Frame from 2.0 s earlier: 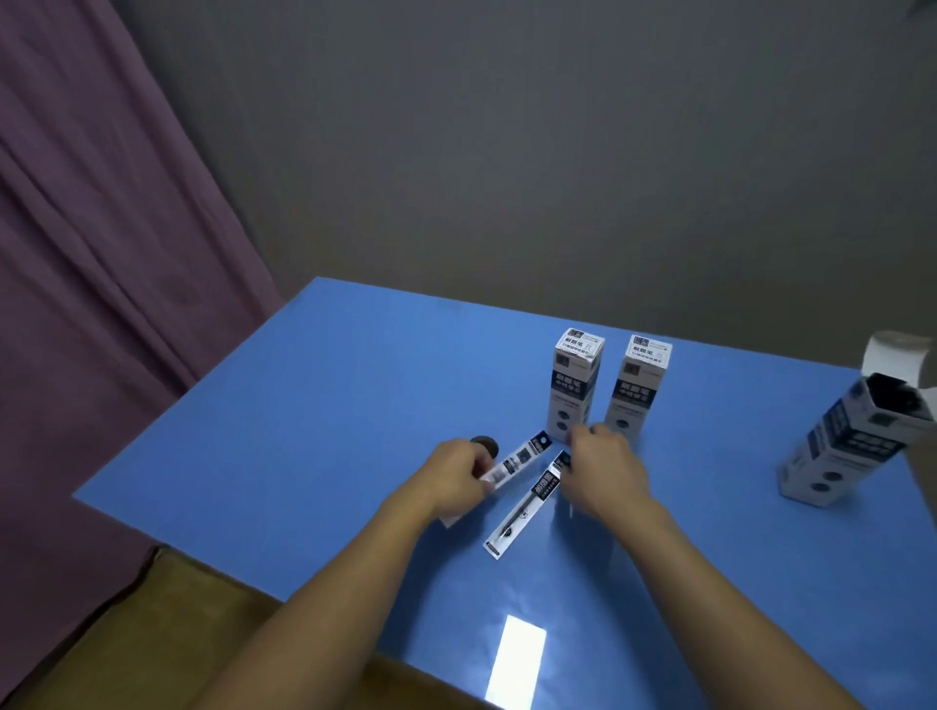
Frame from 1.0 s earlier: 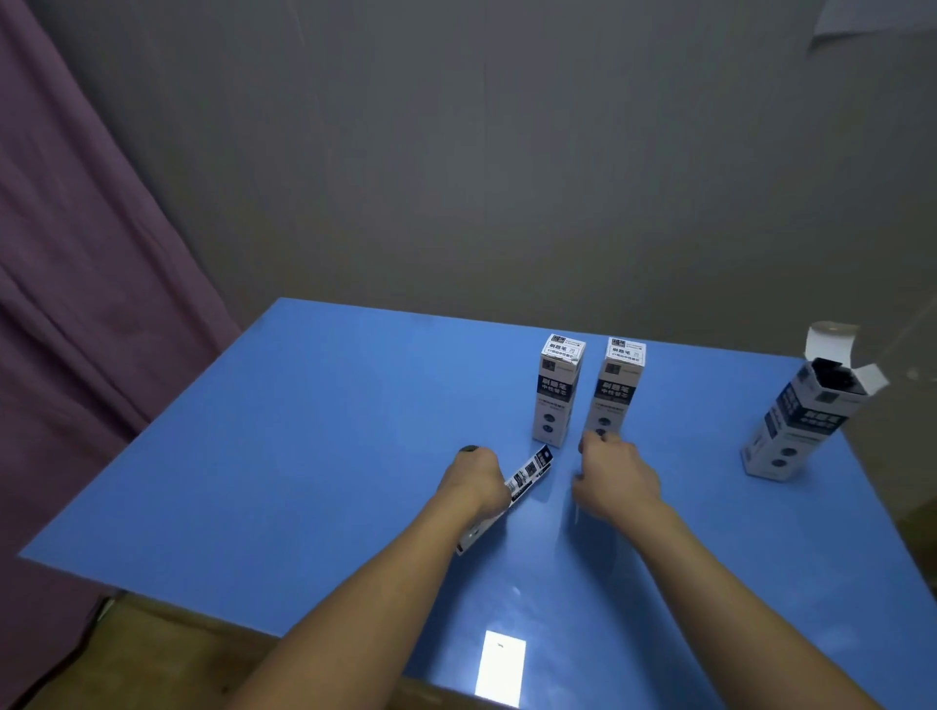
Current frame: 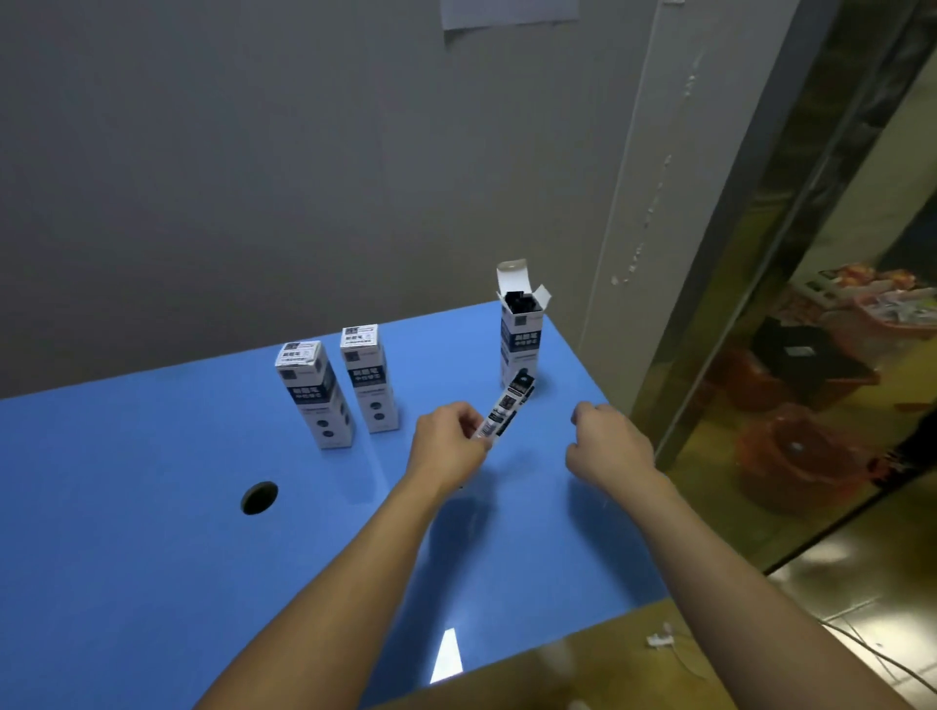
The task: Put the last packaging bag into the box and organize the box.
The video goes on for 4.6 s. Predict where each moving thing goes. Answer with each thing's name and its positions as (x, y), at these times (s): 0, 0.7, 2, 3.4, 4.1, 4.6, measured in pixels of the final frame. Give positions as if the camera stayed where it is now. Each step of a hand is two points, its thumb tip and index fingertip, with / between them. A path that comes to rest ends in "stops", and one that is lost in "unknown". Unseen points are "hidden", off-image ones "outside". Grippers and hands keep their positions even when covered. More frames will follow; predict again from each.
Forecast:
slim black-and-white pen refill packets: (492, 425) (492, 385) (494, 267) (520, 314) hidden hidden
tall white-and-black refill box: (520, 341) (520, 341) (519, 355) (511, 356) (503, 375) (506, 383)
left hand: (487, 440)/(482, 437) (493, 399)/(492, 384) (505, 285)/(506, 269) (519, 317)/(522, 292) (497, 339)/(504, 331) (505, 341)/(502, 338)
right hand: (584, 441)/(581, 420) (541, 382)/(558, 337) (521, 372)/(518, 343) (510, 377)/(508, 345) (510, 392)/(504, 361) (511, 403)/(508, 370)

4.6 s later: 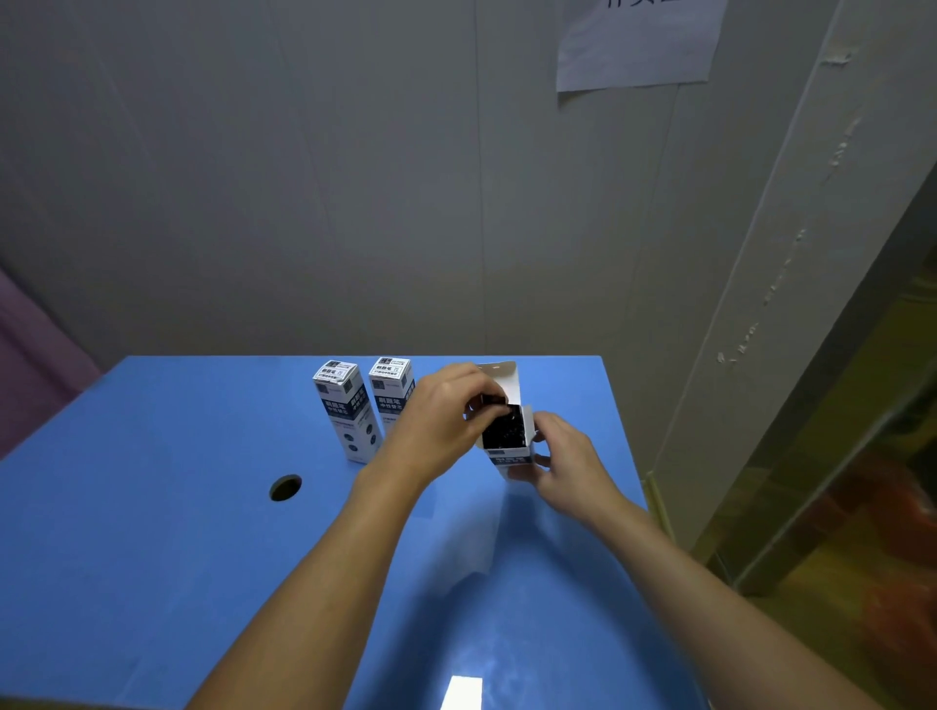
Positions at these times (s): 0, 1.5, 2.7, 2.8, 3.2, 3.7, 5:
tall white-and-black refill box: (509, 447) (498, 454) (495, 450) (499, 437) (499, 420) (497, 424) (494, 448)
left hand: (499, 406)/(496, 402) (475, 416)/(481, 413) (483, 393)/(489, 385) (469, 372)/(471, 353) (490, 409)/(472, 331) (490, 406)/(494, 348) (487, 419)/(489, 369)
right hand: (512, 469)/(517, 434) (506, 476)/(506, 444) (494, 470)/(504, 441) (494, 456)/(505, 424) (494, 431)/(496, 402) (529, 347)/(509, 360) (525, 358)/(506, 355)

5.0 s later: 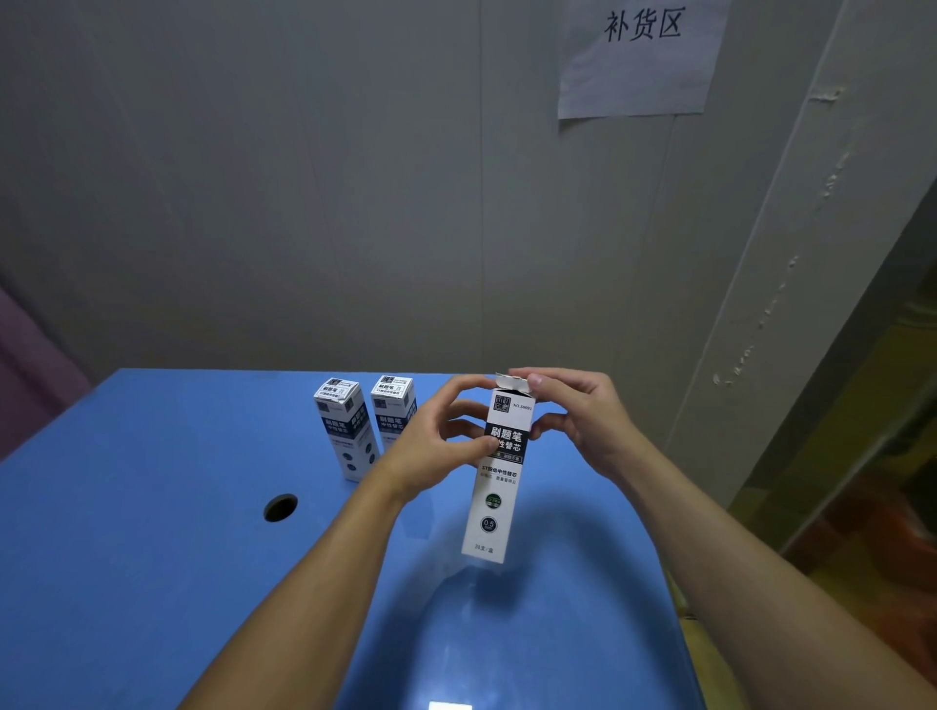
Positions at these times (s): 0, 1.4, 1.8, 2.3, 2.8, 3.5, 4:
tall white-and-black refill box: (499, 471) (507, 470) (494, 454) (478, 441) (481, 440) (478, 444) (447, 433)
left hand: (493, 442)/(495, 390) (503, 458)/(486, 401) (462, 451)/(454, 415) (347, 504)/(353, 508) (306, 495)/(307, 491) (340, 460)/(348, 415) (367, 449)/(361, 416)
right hand: (531, 380)/(513, 378) (513, 444)/(509, 411) (494, 465)/(497, 418) (479, 461)/(487, 422) (490, 481)/(508, 432) (475, 468)/(486, 440) (443, 456)/(457, 431)

